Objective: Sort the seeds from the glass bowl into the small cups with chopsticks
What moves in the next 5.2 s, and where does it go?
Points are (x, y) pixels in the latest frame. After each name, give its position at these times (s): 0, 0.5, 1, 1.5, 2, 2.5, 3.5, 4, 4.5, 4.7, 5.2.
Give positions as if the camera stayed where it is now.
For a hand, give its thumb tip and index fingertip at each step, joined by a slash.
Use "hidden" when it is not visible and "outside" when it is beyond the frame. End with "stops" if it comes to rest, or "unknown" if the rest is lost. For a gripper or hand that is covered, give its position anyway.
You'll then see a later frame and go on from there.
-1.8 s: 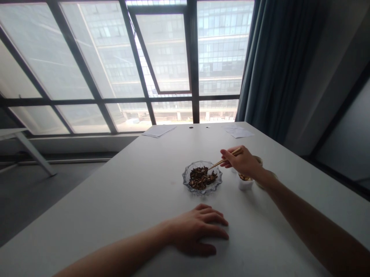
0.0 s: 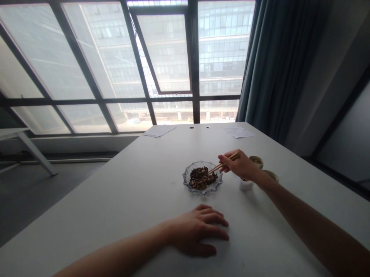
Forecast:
pair of wooden chopsticks: (223, 164) (225, 162) (223, 165) (228, 161) (222, 166) (222, 166) (281, 156) (265, 144) (223, 166) (222, 166) (255, 146)
right hand: (215, 158)/(219, 166) (217, 157)/(220, 164) (215, 160)/(220, 167) (219, 155)/(223, 163) (214, 161)/(219, 169) (213, 161)/(217, 170) (263, 149)/(275, 158) (254, 134)/(257, 144) (216, 164)/(219, 170) (215, 163)/(220, 170) (245, 137)/(248, 146)

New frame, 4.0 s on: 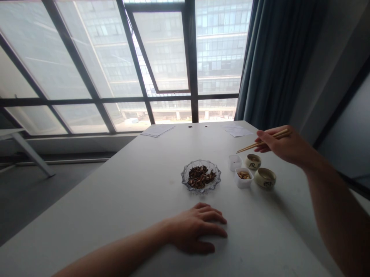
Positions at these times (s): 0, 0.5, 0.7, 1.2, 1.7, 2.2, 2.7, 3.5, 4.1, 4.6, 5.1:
pair of wooden chopsticks: (263, 142) (221, 164) (220, 165) (253, 144) (242, 146) (219, 163) (241, 147) (233, 156) (227, 162) (255, 143) (234, 157)
right hand: (252, 133)/(255, 143) (214, 163)/(218, 169) (214, 161)/(218, 169) (243, 136)/(246, 144) (235, 139)/(236, 147) (210, 162)/(216, 168) (233, 139)/(235, 148) (225, 149)/(227, 157) (217, 155)/(222, 164) (244, 134)/(249, 142) (227, 147)/(230, 157)

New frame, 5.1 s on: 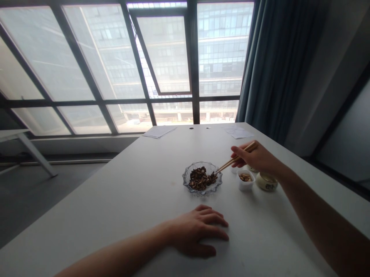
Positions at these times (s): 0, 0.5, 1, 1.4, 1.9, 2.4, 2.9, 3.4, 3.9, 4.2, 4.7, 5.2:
pair of wooden chopsticks: (235, 158) (227, 164) (238, 155) (287, 146) (274, 153) (248, 150) (230, 164) (227, 166) (250, 151) (261, 152) (277, 155) (275, 154)
right hand: (228, 149)/(231, 159) (219, 156)/(223, 165) (232, 144)/(232, 155) (275, 135)/(278, 144) (256, 146)/(268, 154) (242, 141)/(241, 150) (221, 159)/(226, 166) (218, 161)/(225, 170) (240, 141)/(242, 151) unknown

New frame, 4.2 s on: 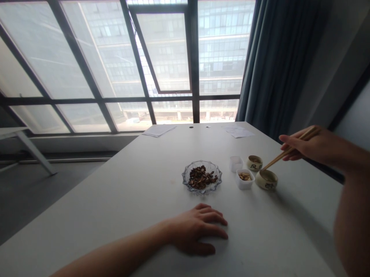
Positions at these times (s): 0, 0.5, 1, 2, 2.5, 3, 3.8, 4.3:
pair of wooden chopsticks: (261, 152) (277, 154) (274, 154) (276, 155) (271, 142) (230, 166) (227, 167) (258, 149)

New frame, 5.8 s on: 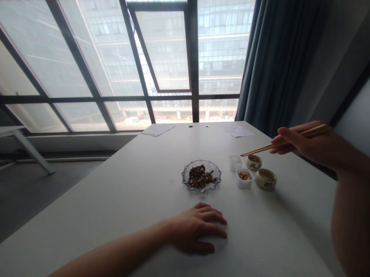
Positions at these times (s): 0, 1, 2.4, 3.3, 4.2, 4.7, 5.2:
pair of wooden chopsticks: (283, 143) (240, 158) (287, 155) (233, 162) (229, 165) (227, 166) (240, 156)
right hand: (275, 131)/(272, 142) (232, 156)/(232, 164) (275, 145)/(279, 156) (227, 163)/(227, 168) (221, 165)/(224, 171) (220, 163)/(225, 171) (233, 151)/(233, 160)

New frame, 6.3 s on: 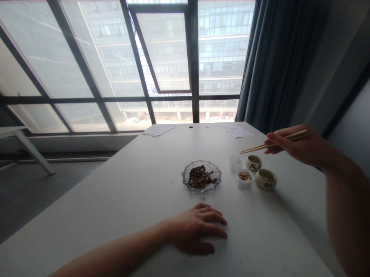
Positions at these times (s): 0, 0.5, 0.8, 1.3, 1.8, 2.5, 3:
pair of wooden chopsticks: (273, 143) (226, 167) (226, 163) (224, 166) (251, 152) (278, 154) (244, 154)
right hand: (265, 136)/(264, 146) (218, 167)/(221, 174) (219, 162)/(223, 169) (216, 165)/(219, 173) (242, 148)/(242, 155) (264, 151)/(268, 157) (238, 150)/(236, 158)

